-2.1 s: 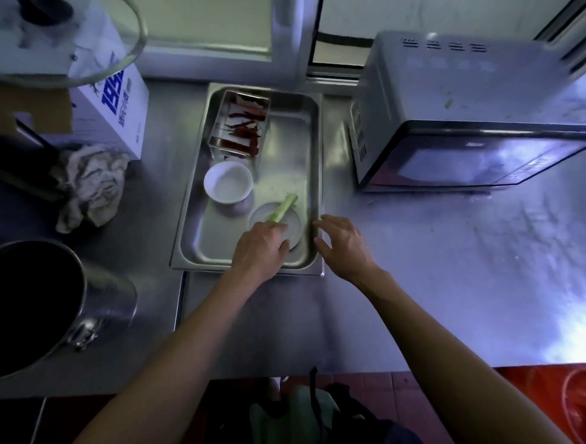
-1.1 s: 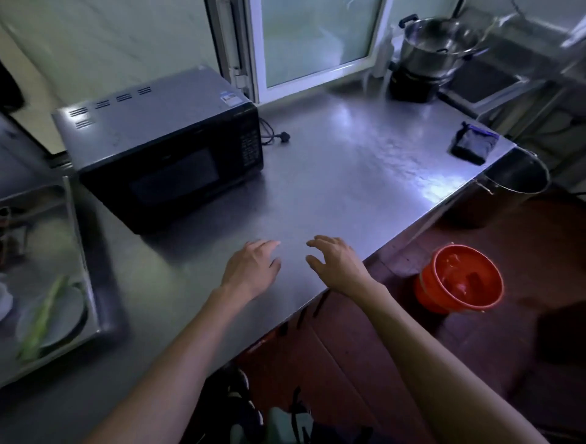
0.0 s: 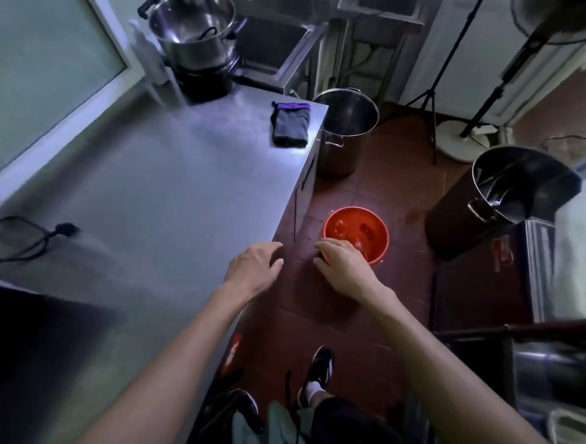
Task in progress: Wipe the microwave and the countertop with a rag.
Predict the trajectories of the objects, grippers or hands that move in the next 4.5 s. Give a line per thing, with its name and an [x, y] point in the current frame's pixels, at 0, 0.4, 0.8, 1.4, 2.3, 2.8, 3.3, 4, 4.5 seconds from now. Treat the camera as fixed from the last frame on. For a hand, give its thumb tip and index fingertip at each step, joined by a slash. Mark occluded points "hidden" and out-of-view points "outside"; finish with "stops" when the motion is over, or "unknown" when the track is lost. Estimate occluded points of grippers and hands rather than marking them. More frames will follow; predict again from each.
dark gray and purple rag: [290, 124] [290, 124] [290, 124] [290, 124] [289, 117] [277, 122] [242, 147] [110, 258] outside
left hand: [281, 258]/[280, 243] [311, 222]/[308, 209] [300, 181]/[297, 173] [273, 142]/[270, 137] [289, 138]/[282, 125] [278, 142]/[271, 131] [239, 163]/[234, 152] [121, 290]/[95, 269] outside
right hand: [317, 260]/[316, 245] [352, 225]/[348, 213] [333, 179]/[329, 171] [311, 142]/[305, 131] [301, 130]/[288, 114] [288, 130]/[281, 122] [254, 156]/[245, 148] [140, 260]/[116, 251] [12, 341]/outside

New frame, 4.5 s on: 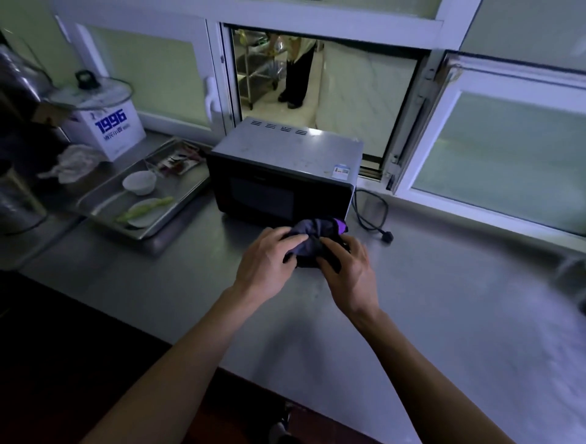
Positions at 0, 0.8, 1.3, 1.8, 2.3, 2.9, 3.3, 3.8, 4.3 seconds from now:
dark gray and purple rag: [314, 239] [328, 156] [318, 168] [276, 148] [243, 139] [302, 154] [333, 162] [337, 152] [322, 139]
left hand: [290, 255]/[303, 233] [309, 166]/[319, 152] [292, 159]/[294, 151] [227, 150]/[229, 145] [202, 149]/[206, 142] [257, 156]/[262, 151] [297, 164]/[300, 160] [294, 151]/[298, 148] [276, 145]/[279, 143]
right hand: [321, 260]/[326, 238] [334, 173]/[337, 159] [297, 168]/[318, 160] [256, 151]/[276, 141] [222, 141]/[242, 133] [282, 156]/[305, 149] [318, 164]/[338, 157] [321, 151]/[340, 146] [302, 139]/[321, 133]

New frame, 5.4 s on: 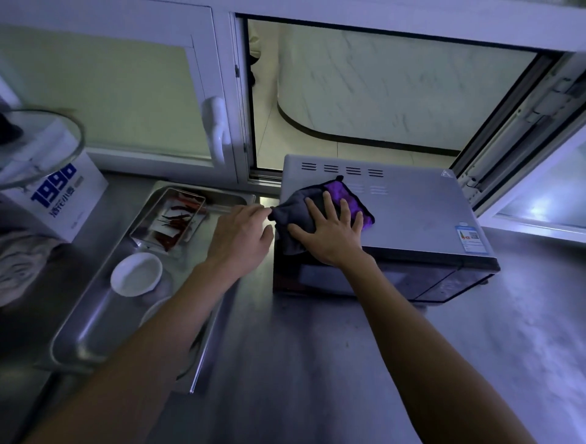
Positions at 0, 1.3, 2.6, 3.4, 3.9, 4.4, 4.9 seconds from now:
dark gray and purple rag: [320, 212] [441, 211] [344, 187] [369, 240] [443, 259] [466, 272] [437, 267]
left hand: [268, 227]/[267, 210] [387, 212]/[378, 200] [283, 206]/[280, 201] [315, 236]/[320, 221] [387, 265]/[392, 245] [407, 265]/[412, 245] [353, 249]/[361, 241]
right hand: [291, 225]/[308, 197] [421, 215]/[437, 194] [318, 197]/[337, 173] [350, 250]/[370, 223] [427, 278]/[462, 254] [463, 272]/[490, 259] [424, 248]/[459, 257]

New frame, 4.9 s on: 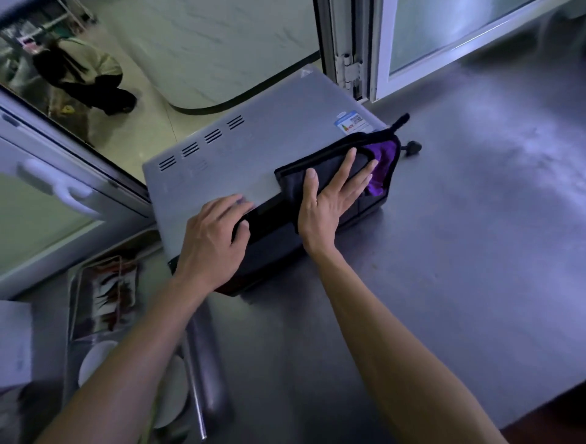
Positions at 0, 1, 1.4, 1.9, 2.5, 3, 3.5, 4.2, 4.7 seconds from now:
dark gray and purple rag: [337, 178] [247, 257] [327, 209] [376, 179] [313, 235] [234, 286] [223, 293] [258, 322] [257, 325]
left hand: [242, 220]/[250, 205] [198, 252]/[207, 233] [279, 212]/[280, 193] [340, 174]/[338, 156] [258, 223]/[265, 198] [185, 273]/[191, 247] [185, 305]/[178, 274] [229, 328]/[227, 315] [228, 341]/[223, 323]
right hand: [312, 169]/[352, 152] [232, 250]/[272, 240] [315, 199]/[349, 193] [375, 167]/[403, 165] [301, 226]/[327, 224] [218, 278]/[253, 269] [217, 283]/[248, 267] [262, 320]/[269, 295] [278, 340]/[272, 315]

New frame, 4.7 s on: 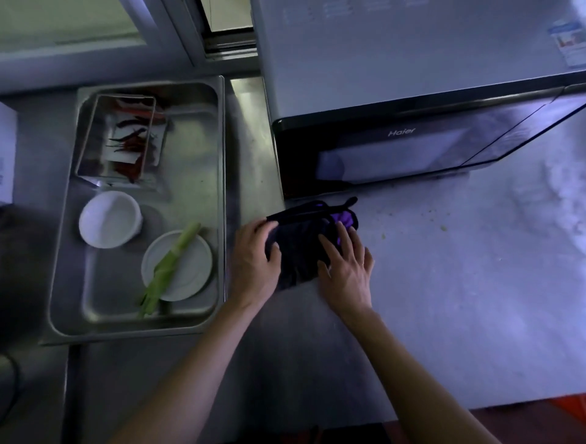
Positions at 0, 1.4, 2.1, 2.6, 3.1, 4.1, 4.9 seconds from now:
dark gray and purple rag: [308, 240] [335, 219] [458, 205] [451, 238] [377, 300] [428, 402] [443, 312]
left hand: [273, 243]/[274, 223] [325, 244]/[328, 211] [439, 222]/[452, 193] [429, 261]/[443, 231] [363, 327]/[369, 297] [411, 440]/[417, 424] [416, 334]/[425, 315]
right hand: [322, 262]/[324, 236] [347, 241]/[344, 210] [470, 224]/[471, 193] [459, 265]/[463, 233] [385, 329]/[385, 297] [453, 433]/[438, 413] [463, 330]/[455, 310]

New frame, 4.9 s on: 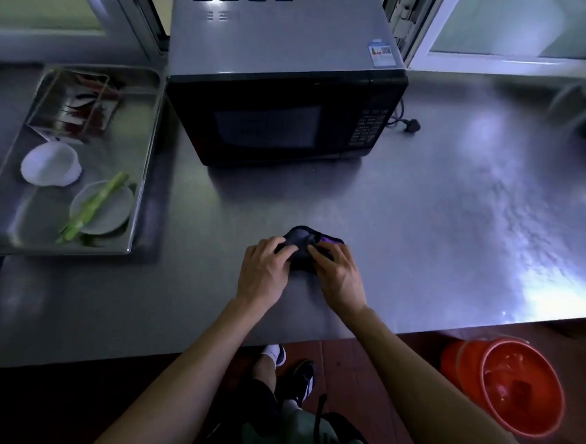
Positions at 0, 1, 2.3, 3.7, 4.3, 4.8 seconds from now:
dark gray and purple rag: [306, 248] [300, 180] [351, 181] [315, 270] [296, 350] [280, 293]
left hand: [284, 265]/[291, 249] [284, 193]/[291, 176] [332, 189]/[341, 174] [296, 292]/[306, 278] [276, 369]/[292, 352] [254, 318]/[272, 298]
right hand: [320, 263]/[316, 248] [313, 195]/[309, 170] [362, 196]/[358, 171] [330, 289]/[317, 262] [316, 365]/[303, 341] [303, 315]/[293, 290]

